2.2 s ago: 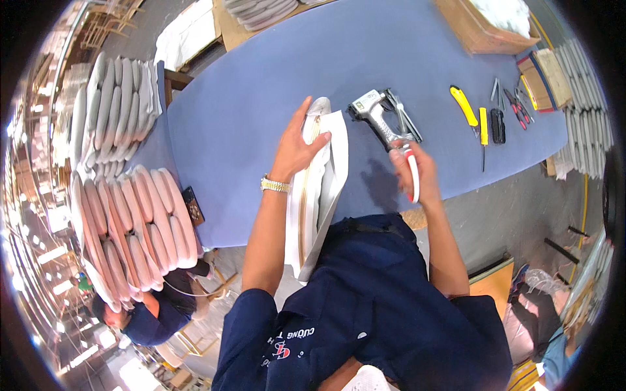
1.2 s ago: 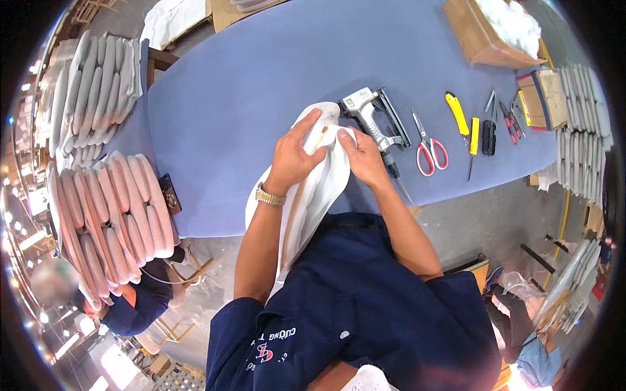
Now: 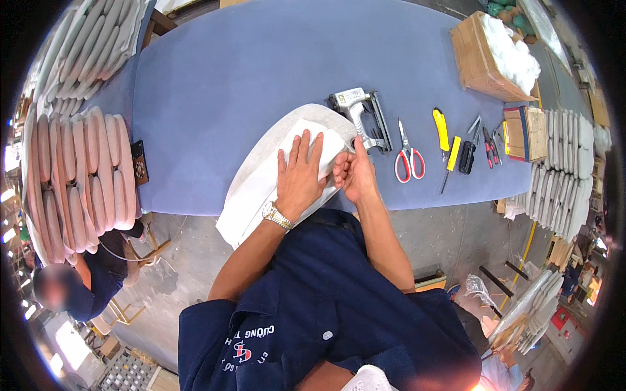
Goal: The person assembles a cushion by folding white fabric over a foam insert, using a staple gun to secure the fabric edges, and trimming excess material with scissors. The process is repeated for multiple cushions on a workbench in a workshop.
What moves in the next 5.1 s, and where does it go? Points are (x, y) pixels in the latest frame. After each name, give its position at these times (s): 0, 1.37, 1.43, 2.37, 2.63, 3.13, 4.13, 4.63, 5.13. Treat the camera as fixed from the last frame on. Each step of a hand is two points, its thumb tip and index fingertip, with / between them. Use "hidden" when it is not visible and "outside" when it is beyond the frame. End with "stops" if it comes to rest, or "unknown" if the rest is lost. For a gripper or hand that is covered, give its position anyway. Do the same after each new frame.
grey fabric-covered cushion with white lining: (279, 176) (274, 186) (272, 183) (286, 188) (288, 187) (294, 196) (303, 200) (304, 189) (291, 173)
silver pneumatic staple gun: (360, 117) (360, 117) (360, 117) (360, 117) (360, 117) (360, 117) (382, 168) (374, 170) (366, 163)
left hand: (321, 179)/(319, 134) (295, 125)/(299, 101) (302, 104)/(309, 92) (329, 140)/(337, 116) (330, 145)/(338, 117) (330, 159)/(331, 124) (335, 159)/(333, 126) (331, 163)/(334, 127) (330, 162)/(332, 125)
right hand: (361, 136)/(340, 161) (309, 137)/(308, 154) (309, 137)/(309, 154) (313, 156)/(315, 172) (338, 156)/(329, 178) (362, 124)/(359, 142) (367, 185)/(377, 153) (363, 187)/(365, 152) (359, 180)/(360, 145)

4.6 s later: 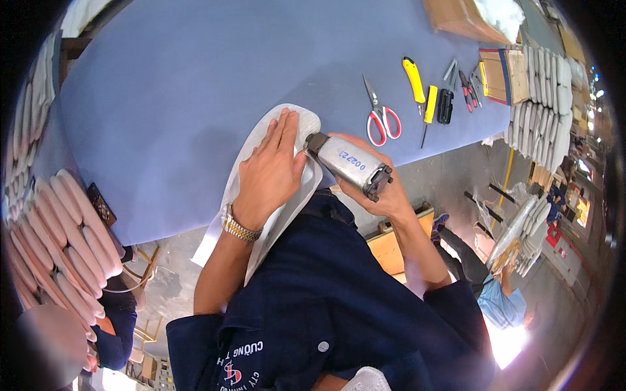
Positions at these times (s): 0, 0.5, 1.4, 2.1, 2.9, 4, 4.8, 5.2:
grey fabric-covered cushion with white lining: (274, 195) (255, 182) (259, 185) (257, 187) (255, 195) (125, 226) (183, 156) (186, 156)
silver pneumatic staple gun: (350, 164) (346, 165) (344, 170) (339, 178) (365, 159) (322, 136) stops
left hand: (296, 155)/(290, 112) (296, 155)/(287, 111) (295, 158)/(291, 116) (287, 161)/(285, 117) (296, 151)/(274, 112) unknown
right hand: (340, 180)/(335, 139) (334, 174)/(327, 132) (333, 183)/(324, 142) (330, 192)/(326, 148) (344, 173)/(355, 133) (245, 151)/(233, 83) (148, 160)/(146, 151) (149, 160)/(145, 149)

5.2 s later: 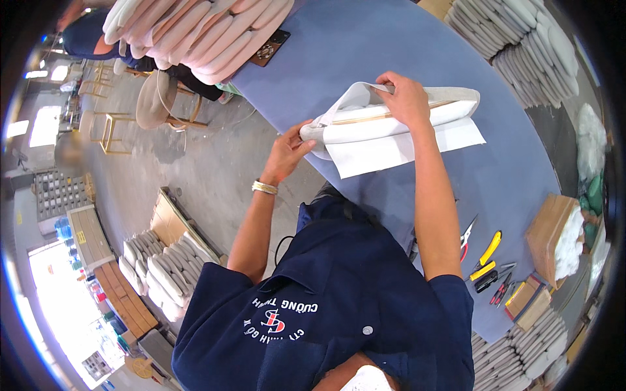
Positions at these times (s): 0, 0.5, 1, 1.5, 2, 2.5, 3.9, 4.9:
grey fabric-covered cushion with white lining: (389, 119) (391, 127) (399, 128) (398, 137) (408, 139) (407, 151) (386, 141) (377, 143)
red-and-white handled scissors: (467, 238) (467, 238) (467, 238) (467, 238) (458, 239) (468, 249) (397, 157) (378, 149)
left hand: (315, 142)/(312, 121) (296, 149)/(299, 126) (313, 144)/(309, 130) (328, 161)/(321, 133) (338, 148)/(334, 132) (334, 150)/(333, 148) (342, 144)/(340, 142) (343, 142)/(342, 140)
right hand: (376, 88)/(379, 82) (364, 98)/(363, 90) (360, 97)/(366, 92) (475, 171)/(475, 164) (450, 254)/(463, 251) (470, 246)/(483, 242) (400, 177)/(402, 154) (380, 169)/(384, 148)

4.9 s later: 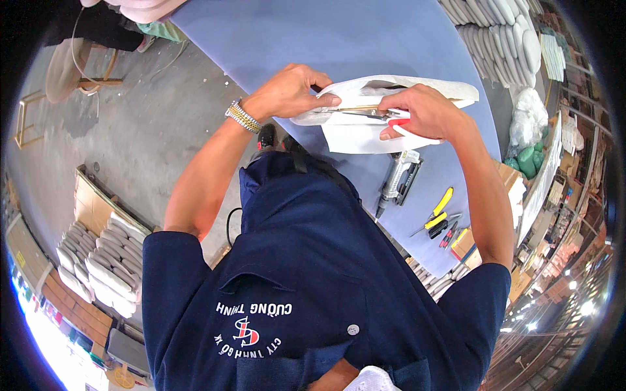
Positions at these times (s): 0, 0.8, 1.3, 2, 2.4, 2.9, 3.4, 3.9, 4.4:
grey fabric-covered cushion with white lining: (377, 108) (374, 109) (374, 109) (374, 111) (378, 107) (397, 107) (402, 116) (405, 118) (399, 115)
red-and-white handled scissors: (386, 117) (382, 121) (383, 122) (378, 119) (397, 109) (329, 90) (339, 80) (380, 77) (375, 92)
left hand: (337, 102)/(330, 98) (340, 103)/(333, 97) (340, 101)/(332, 99) (339, 100)/(331, 100) (337, 94)/(332, 96) (332, 87)/(329, 94) (334, 99)/(338, 102) (356, 102)/(360, 75) (278, 70)/(284, 71)
right hand: (382, 138)/(381, 113) (374, 145)/(379, 120) (376, 146)/(382, 120) (373, 142)/(381, 117) (388, 137)/(392, 109) (332, 108)/(328, 80) (335, 101)/(335, 72) (354, 84)/(368, 64) (351, 91)/(366, 72)

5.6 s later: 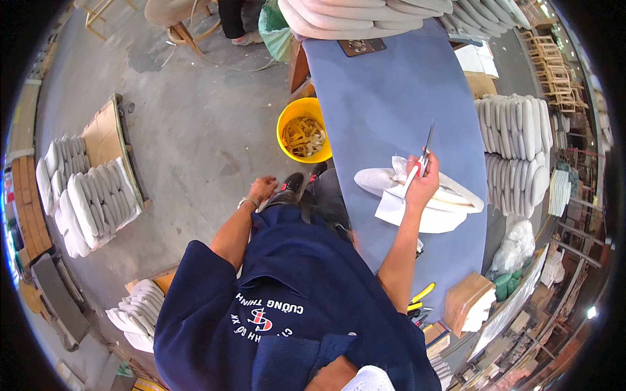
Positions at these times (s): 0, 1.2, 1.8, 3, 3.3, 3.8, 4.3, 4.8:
grey fabric-covered cushion with white lining: (423, 197) (415, 194) (420, 188) (392, 203) (412, 221) (488, 257) (485, 275) (488, 242)
red-and-white handled scissors: (423, 163) (404, 285) (418, 286) stops
left hand: (276, 184)/(275, 180) (375, 187)/(377, 165) (369, 184)/(371, 163) (334, 197)/(335, 176) (345, 221)/(367, 202) (386, 227)/(400, 205) (481, 278)/(498, 247) (486, 249)/(503, 221)
right hand: (410, 157)/(424, 151) (393, 285)/(406, 286) (332, 295)/(333, 291) (392, 254)/(395, 252) (466, 229)/(460, 213) (529, 250)/(514, 228) (511, 266)/(509, 251) (531, 208)/(503, 208)

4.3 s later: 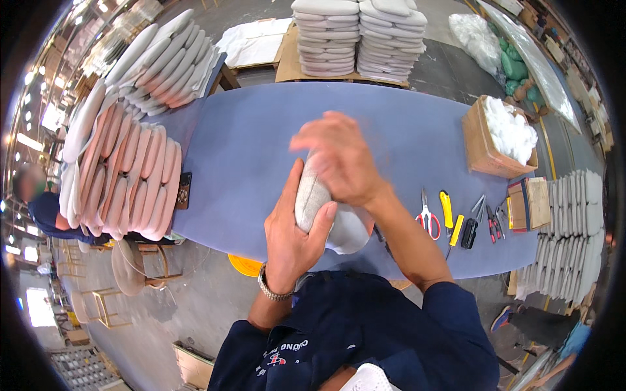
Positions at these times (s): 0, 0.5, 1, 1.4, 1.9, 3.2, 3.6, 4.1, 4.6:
grey fabric-covered cushion with white lining: (325, 200) (290, 179) (268, 199) (302, 190) (323, 195) (320, 164) (322, 151) (317, 152) (328, 160)
silver pneumatic staple gun: (381, 238) (381, 238) (381, 238) (381, 238) (381, 238) (381, 238) (381, 238) (381, 238) (382, 216)
left hand: (333, 205)/(297, 164) (274, 201)/(255, 163) (253, 247)/(242, 223) (267, 199)/(268, 188) (293, 162)/(306, 164) (314, 134)/(318, 129) (323, 146)/(327, 141) (316, 120)/(321, 112) (330, 128)/(328, 112)
right hand: (315, 150)/(305, 145) (266, 91)/(277, 133) (317, 145)/(308, 168) (330, 150)/(314, 159) (339, 135)/(341, 122) (329, 123)/(330, 129) (334, 125)/(335, 134) (329, 126)/(331, 134) (378, 210)/(384, 199)

